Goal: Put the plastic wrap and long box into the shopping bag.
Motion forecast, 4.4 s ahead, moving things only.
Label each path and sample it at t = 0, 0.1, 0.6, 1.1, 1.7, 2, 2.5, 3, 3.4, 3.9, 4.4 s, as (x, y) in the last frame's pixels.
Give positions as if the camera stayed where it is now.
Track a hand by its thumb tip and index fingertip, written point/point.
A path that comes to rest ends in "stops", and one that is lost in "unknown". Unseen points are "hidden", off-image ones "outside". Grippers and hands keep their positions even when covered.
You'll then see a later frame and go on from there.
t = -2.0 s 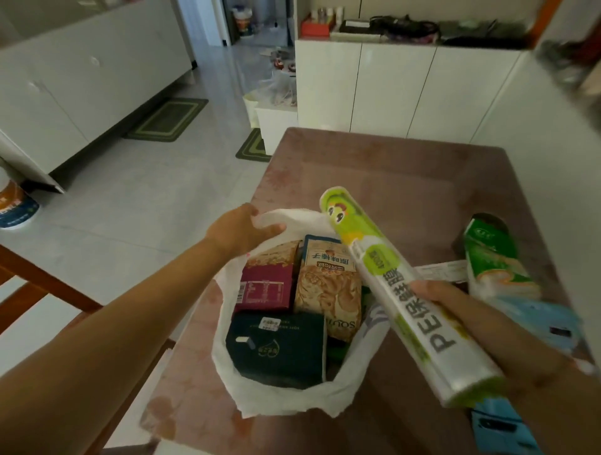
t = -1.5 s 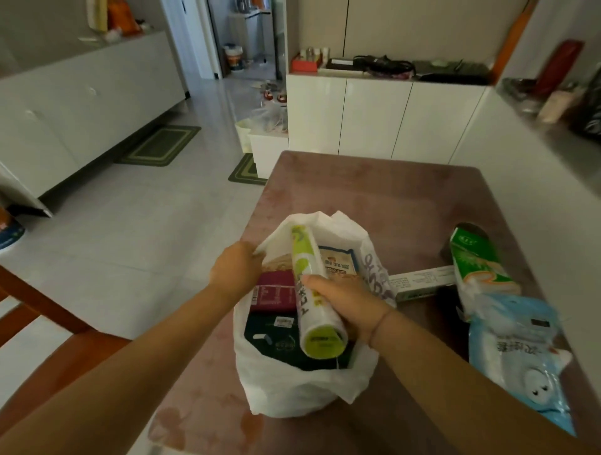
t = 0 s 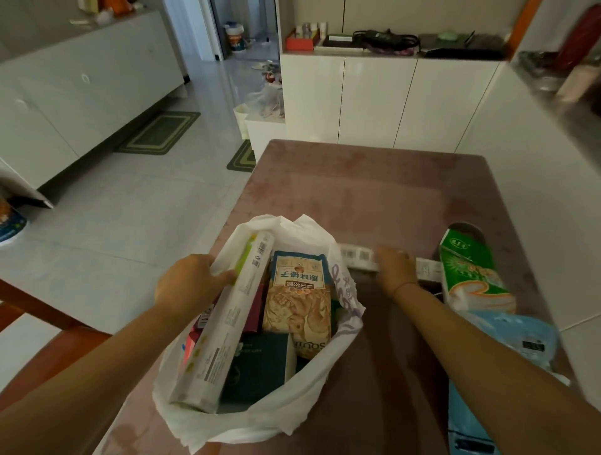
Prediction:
white plastic shopping bag: (258, 338) (260, 339) (268, 342) (263, 342) (258, 332) (273, 318) (301, 323) (299, 324) (295, 323) (296, 323) (299, 326)
long white and green box: (387, 263) (383, 228) (334, 250) (245, 339) (298, 323) stops
light blue packet: (502, 361) (502, 361) (502, 361) (502, 361) (502, 361) (502, 361) (502, 361) (481, 377) (283, 291) (258, 278) (235, 307)
left hand: (238, 268)/(223, 274) (241, 267)/(225, 275) (225, 252)/(217, 280) (212, 254)/(207, 284) (215, 240)/(225, 245) (243, 236)/(250, 233) (279, 245)/(260, 236) (263, 229)/(257, 251) (261, 222)/(257, 241) (249, 222)/(253, 232) (255, 220)/(255, 237)
right hand: (372, 268)/(372, 255) (367, 233)/(379, 221) (350, 192)/(375, 184) (271, 263)/(286, 263) (332, 269)/(327, 276) (354, 280)/(340, 275) (449, 297)/(459, 290) (479, 366)/(491, 356) (333, 278)/(307, 265) (263, 275)/(245, 251) (315, 252)/(308, 233)

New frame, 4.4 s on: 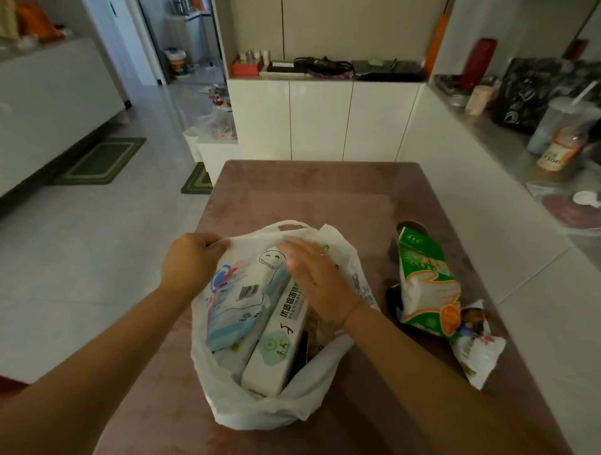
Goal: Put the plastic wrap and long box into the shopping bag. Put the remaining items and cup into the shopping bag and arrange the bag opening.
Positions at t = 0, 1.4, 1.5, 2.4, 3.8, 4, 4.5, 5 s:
green and orange packet: (427, 281) (273, 310) (271, 299) (245, 277) stops
black roll with panda label: (394, 300) (394, 300) (394, 300) (394, 300) (363, 306) (361, 305) (353, 305) (351, 298)
left hand: (225, 236)/(226, 254) (225, 237)/(230, 250) (228, 236)/(230, 251) (230, 248)/(232, 252) (358, 320)/(359, 271) (348, 315)/(357, 283) (340, 312)/(348, 280) (339, 311)/(347, 283)
right hand: (285, 259)/(276, 243) (283, 291)/(287, 267) (284, 281)/(285, 267) (207, 312)/(226, 269) (338, 308)/(343, 256) (383, 279)/(377, 280) (364, 292)/(353, 298) (377, 270)/(374, 281)

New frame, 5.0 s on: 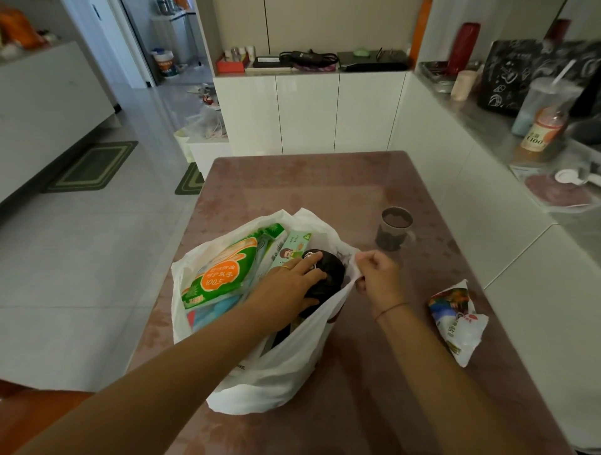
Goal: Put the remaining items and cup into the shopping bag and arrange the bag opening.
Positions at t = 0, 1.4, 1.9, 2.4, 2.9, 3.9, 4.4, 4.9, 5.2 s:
white plastic shopping bag: (263, 314) (258, 312) (275, 315) (275, 315) (275, 315) (273, 310) (267, 311) stops
green and orange packet: (230, 267) (230, 267) (230, 267) (239, 274) (238, 273) (256, 214) stops
black roll with panda label: (324, 280) (312, 309) (330, 309) (312, 299) stops
small white snack packet: (457, 321) (457, 321) (457, 321) (441, 307) (278, 287) (312, 243) (317, 243) (311, 256) (310, 254)
left hand: (321, 296)/(329, 269) (323, 322)/(340, 273) (334, 305)/(343, 274) (270, 230)/(274, 212) (244, 249)/(230, 247) (306, 257)/(318, 234) (323, 269)/(331, 263) (318, 248)/(305, 233) (308, 236)/(295, 231)
right hand: (357, 255)/(354, 265) (351, 254)/(354, 268) (412, 280)/(433, 279) (427, 297)/(445, 293) (278, 268)/(291, 255) (344, 231)/(341, 246) (350, 229)/(345, 242) (342, 230)/(336, 237) (341, 228)/(335, 229)

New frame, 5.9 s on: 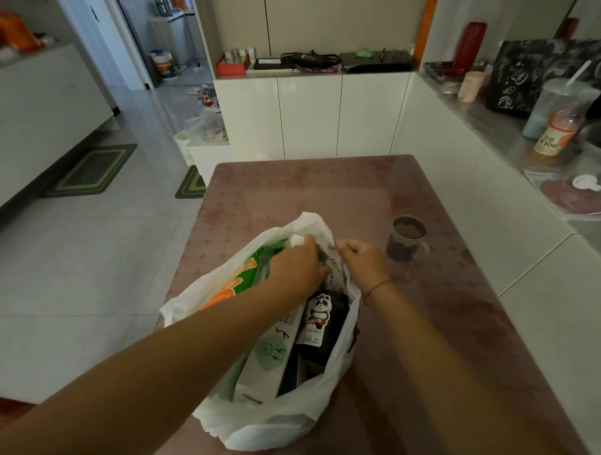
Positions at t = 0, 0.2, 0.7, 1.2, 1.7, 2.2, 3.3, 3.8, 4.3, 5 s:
white plastic shopping bag: (270, 336) (274, 335) (275, 335) (281, 320) (284, 318) (308, 292) (289, 334) (284, 354) (279, 367) (319, 325)
small white snack packet: (324, 263) (328, 264) (325, 274) (328, 275) (328, 275) (328, 275) (328, 275) (328, 275) hidden hidden
gray translucent cup: (407, 238) (407, 238) (407, 238) (407, 238) (407, 238) (407, 237) (310, 260) (266, 246) stops
left hand: (326, 260)/(310, 246) (332, 268)/(315, 250) (326, 284)/(317, 266) (302, 231)/(297, 227) (287, 173)/(296, 164) (320, 185)/(308, 193) (306, 176)/(313, 180) (301, 176)/(307, 180) (243, 167)/(249, 178) (234, 227)/(241, 226)
right hand: (338, 239)/(331, 242) (341, 244)/(332, 246) (339, 249)/(330, 249) (349, 254)/(340, 253) (356, 241)/(352, 244) (407, 227)/(417, 241) (322, 271)/(335, 252) (314, 404)/(320, 405) (408, 223)/(399, 228) (413, 208)/(407, 216)

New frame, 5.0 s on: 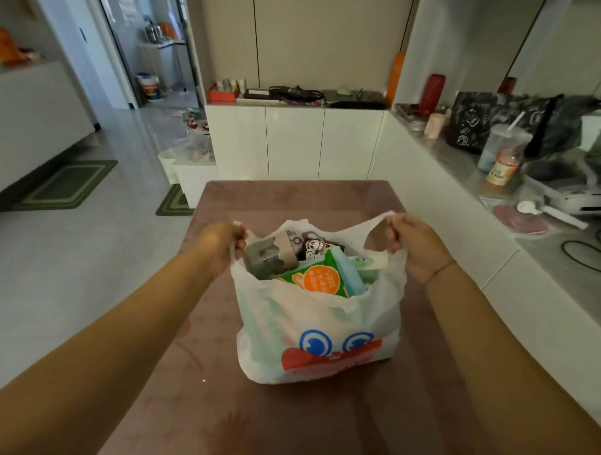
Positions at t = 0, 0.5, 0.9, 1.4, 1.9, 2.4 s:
white plastic shopping bag: (319, 305) (323, 282) (315, 280) (305, 280) stops
left hand: (238, 232)/(246, 230) (266, 216)/(277, 220) (263, 226)/(264, 230) (314, 281)/(303, 259) (288, 242)/(274, 233) (288, 250)/(272, 236)
right hand: (390, 218)/(386, 224) (396, 219)/(387, 223) (354, 229)/(354, 222) (335, 281)/(340, 257) (340, 255)/(343, 245) (344, 250)/(349, 234)

